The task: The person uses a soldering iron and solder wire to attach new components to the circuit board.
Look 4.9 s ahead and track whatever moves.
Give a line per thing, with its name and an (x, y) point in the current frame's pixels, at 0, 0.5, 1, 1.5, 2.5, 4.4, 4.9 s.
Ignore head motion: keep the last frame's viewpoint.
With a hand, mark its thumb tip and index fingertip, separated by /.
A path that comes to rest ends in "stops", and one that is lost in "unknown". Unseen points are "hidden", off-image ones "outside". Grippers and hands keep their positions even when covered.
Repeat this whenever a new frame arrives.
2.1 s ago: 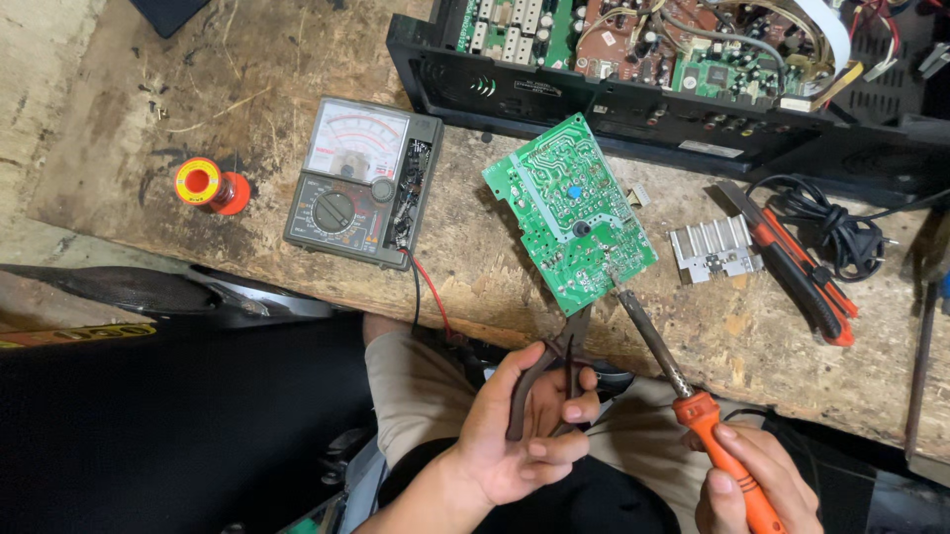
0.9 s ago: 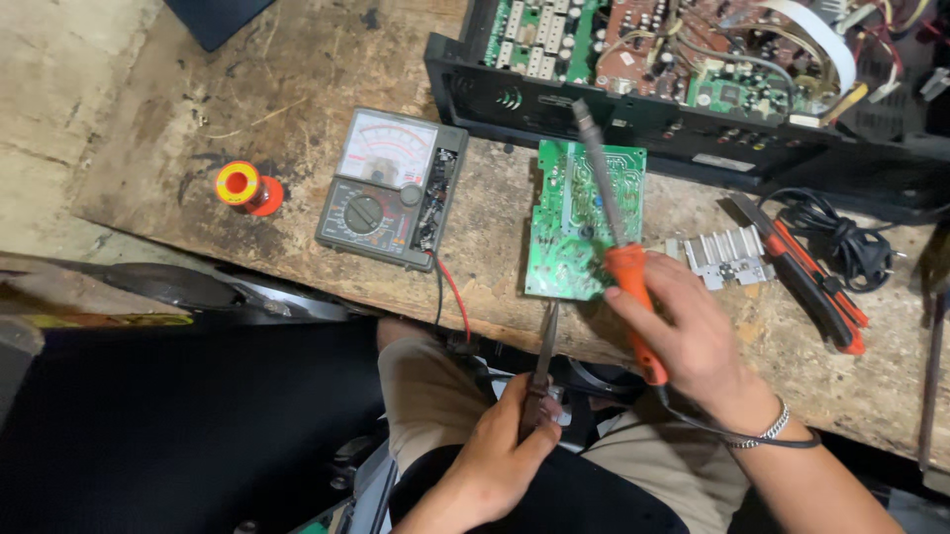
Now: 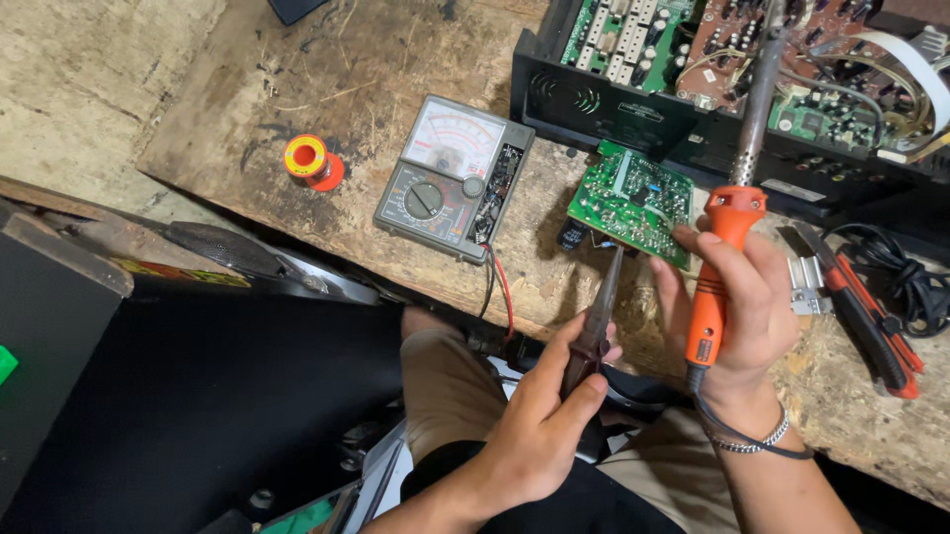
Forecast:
green circuit board: (634, 203) (619, 223) (611, 229) (614, 231) (615, 236) (753, 201) (753, 201)
orange soldering iron: (733, 212) (672, 264) (669, 269) (666, 270) (719, 406) hidden hidden
dark long-nose pliers: (591, 338) (575, 374) (580, 381) (582, 377) (569, 387) (793, 356) (819, 262)
left hand: (599, 381)/(597, 318) (583, 395)/(591, 377) (587, 401)/(586, 351) (596, 391)/(601, 360) (576, 393)/(589, 370) (783, 394)/(769, 324) (753, 270)/(820, 239)
right hand: (660, 257)/(708, 243) (625, 303)/(653, 289) (630, 308)/(655, 295) (629, 310)/(649, 296) (755, 466)/(738, 414) unknown

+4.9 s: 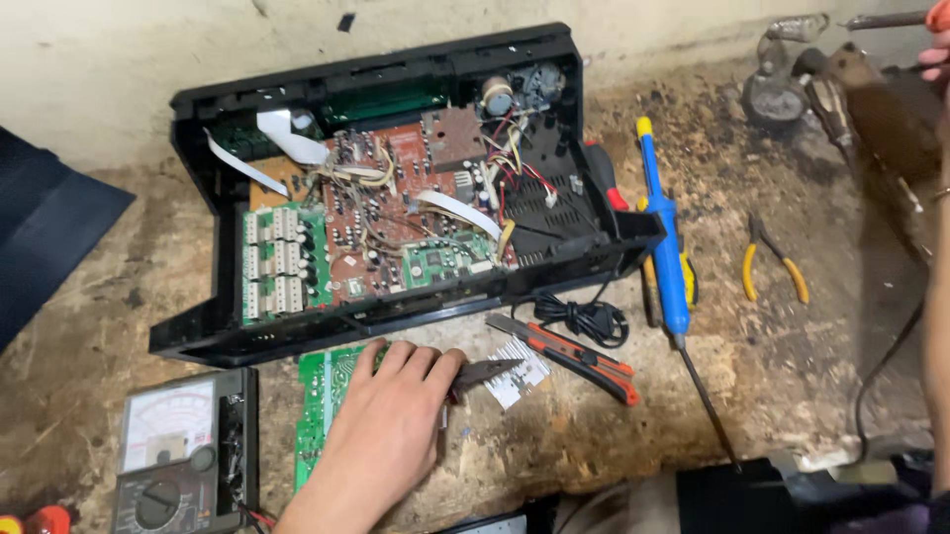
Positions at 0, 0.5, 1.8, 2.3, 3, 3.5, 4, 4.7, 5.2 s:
green circuit board: (321, 408) (321, 408) (323, 453) (379, 381) (375, 370) stops
dark long-nose pliers: (469, 375) (455, 351) (468, 427) (452, 392) (482, 214) (442, 253) (444, 251) (437, 250) (454, 252)
left hand: (427, 412)/(456, 359) (457, 390)/(438, 327) (264, 443)/(264, 437) (356, 416)/(353, 410) (182, 230)/(144, 210) (136, 206)/(107, 178) (183, 225)/(159, 188) (171, 218)/(157, 191) (155, 219)/(106, 170)

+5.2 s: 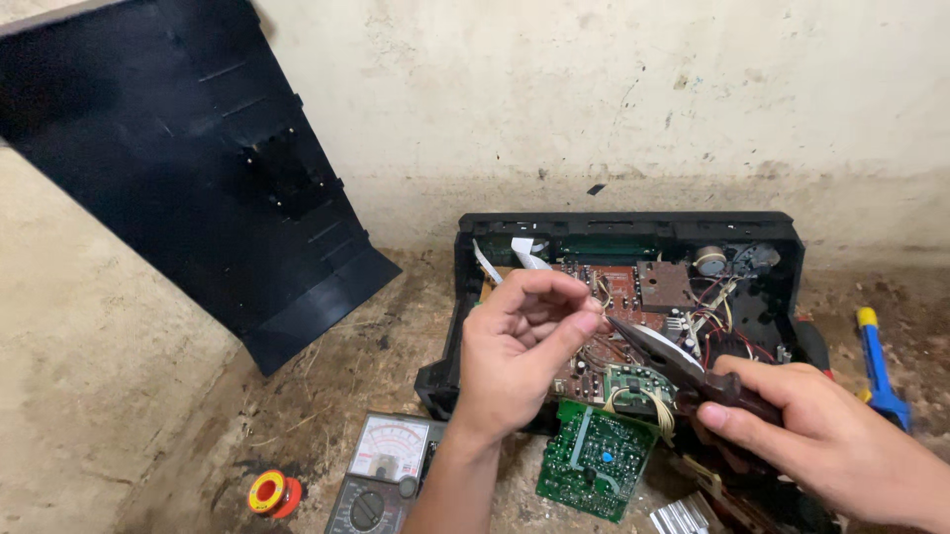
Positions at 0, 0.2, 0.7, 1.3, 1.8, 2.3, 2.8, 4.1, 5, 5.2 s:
dark long-nose pliers: (707, 386) (723, 363) (687, 373) (685, 376) (688, 378) (675, 379) (667, 381) (671, 384) (690, 390) (689, 392)
small blue resistor: (597, 309) (621, 272) (583, 289) (583, 287) (594, 290) (580, 288) (575, 288) (554, 297) (583, 319) (581, 323)
left hand: (597, 322)/(581, 293) (613, 314)/(604, 273) (584, 294)/(593, 288) (588, 294)/(598, 290) (594, 296)/(604, 289) (581, 296)/(596, 287) (577, 295)/(589, 292) (550, 304)/(568, 296) (574, 321)/(582, 325) (572, 322)/(575, 327)
right hand: (707, 410)/(722, 432) (715, 389)/(718, 419) (682, 403)/(681, 421) (681, 406)/(684, 423) (682, 404)/(694, 427) (683, 404)/(667, 432) (672, 405)/(659, 436) (675, 416)/(644, 427) (687, 419)/(701, 433) (685, 420)/(694, 434)

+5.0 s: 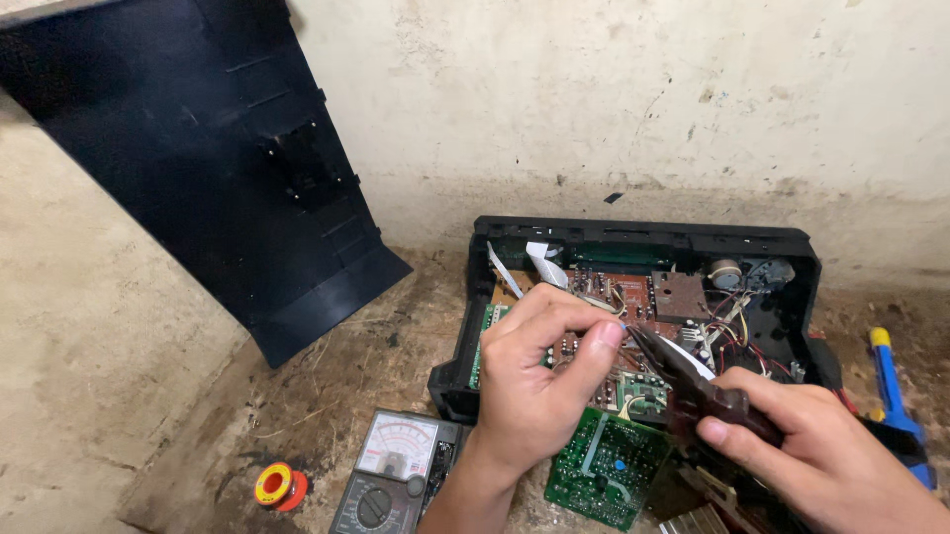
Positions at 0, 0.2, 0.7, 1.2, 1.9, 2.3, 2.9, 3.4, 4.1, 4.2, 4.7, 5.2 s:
dark long-nose pliers: (710, 400) (709, 402) (690, 405) (677, 401) (679, 394) (675, 393) (673, 401) (677, 412) (682, 407) stops
small blue resistor: (619, 322) (615, 326) (606, 312) (597, 307) (594, 303) (592, 303) (599, 306) (599, 314) (587, 310) (592, 310) (592, 317) (600, 319)
left hand: (611, 324)/(617, 329) (607, 325)/(609, 330) (617, 321)/(627, 308) (610, 314)/(614, 301) (608, 313)/(606, 298) (606, 310)/(604, 298) (600, 309)/(614, 302) (595, 316)/(622, 310) (583, 309)/(613, 311) (584, 309)/(616, 313) (587, 314)/(617, 315) (593, 317)/(620, 316)
right hand: (707, 430)/(719, 444) (705, 430)/(713, 445) (697, 437)/(675, 450) (676, 429)/(655, 431) (671, 423)/(672, 433) (670, 421)/(670, 432) (679, 431)/(657, 445) (692, 439)/(661, 455) (696, 434)/(661, 447) (692, 437)/(656, 450) (688, 435)/(659, 445) (687, 431)/(667, 448)

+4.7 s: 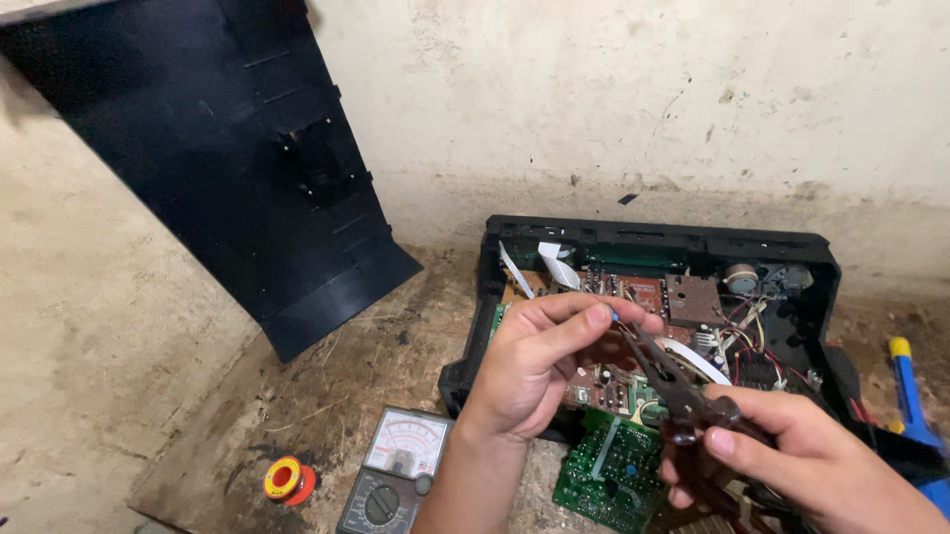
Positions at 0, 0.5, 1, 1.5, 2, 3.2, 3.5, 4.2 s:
dark long-nose pliers: (693, 408) (699, 405) (698, 408) (694, 402) (684, 405) (696, 403) (703, 402) outside
small blue resistor: (613, 314) (620, 316) (621, 317) hidden hidden hidden hidden (646, 339)
left hand: (608, 312)/(639, 313) (614, 314)/(642, 314) (616, 313)/(643, 316) (615, 304)/(633, 304) (610, 300)/(628, 300) (616, 305)/(633, 304) (619, 305)/(638, 305) (663, 348)/(644, 326)
right hand: (705, 438)/(674, 447) (705, 433)/(683, 451) (704, 435)/(687, 450) (696, 429)/(691, 451) (685, 432)/(674, 451) (692, 427)/(687, 451) (700, 429)/(689, 438) outside

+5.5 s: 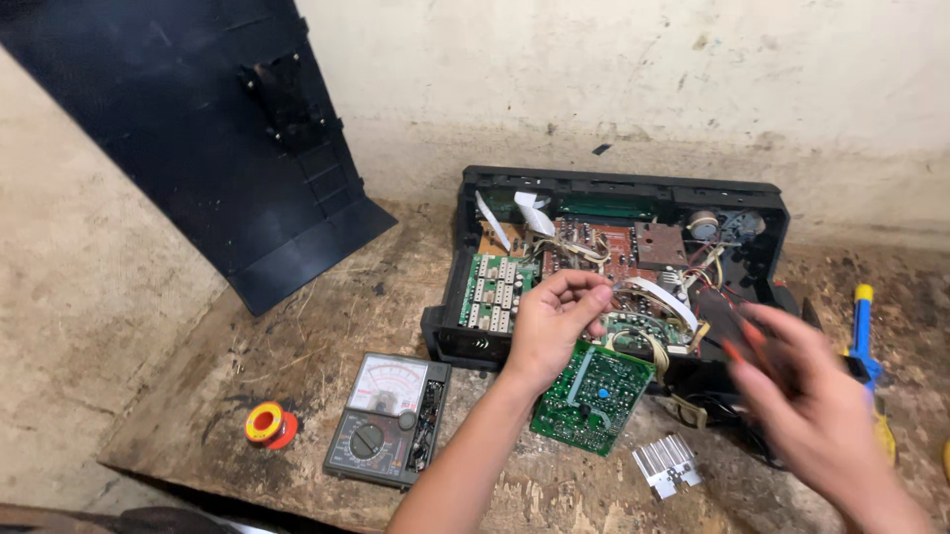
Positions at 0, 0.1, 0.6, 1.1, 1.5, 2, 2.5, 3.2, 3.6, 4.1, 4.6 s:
small blue resistor: (609, 288) (617, 282) (573, 274) (563, 273) (564, 275) (563, 274) (564, 279) stops
orange and black utility knife: (738, 337) (708, 304) (610, 264) (597, 250) (603, 236) (600, 246) (605, 249) (606, 245) (619, 236) (616, 238) (602, 249)
left hand: (605, 296)/(604, 285) (617, 296)/(612, 283) (572, 279)/(574, 275) (562, 278)/(566, 275) (560, 277)/(570, 274) (559, 278)/(573, 282) (558, 280)/(571, 284) (563, 281)/(563, 277) stops
right hand: (742, 385)/(761, 323) (690, 333)/(697, 294) (602, 286)/(597, 270) (596, 277)/(593, 261) (599, 270)/(597, 253) (595, 276)/(593, 258) (598, 278)/(595, 258) (599, 280)/(596, 263) (603, 274)/(603, 256) (605, 276)/(602, 258) (599, 283)/(595, 262)

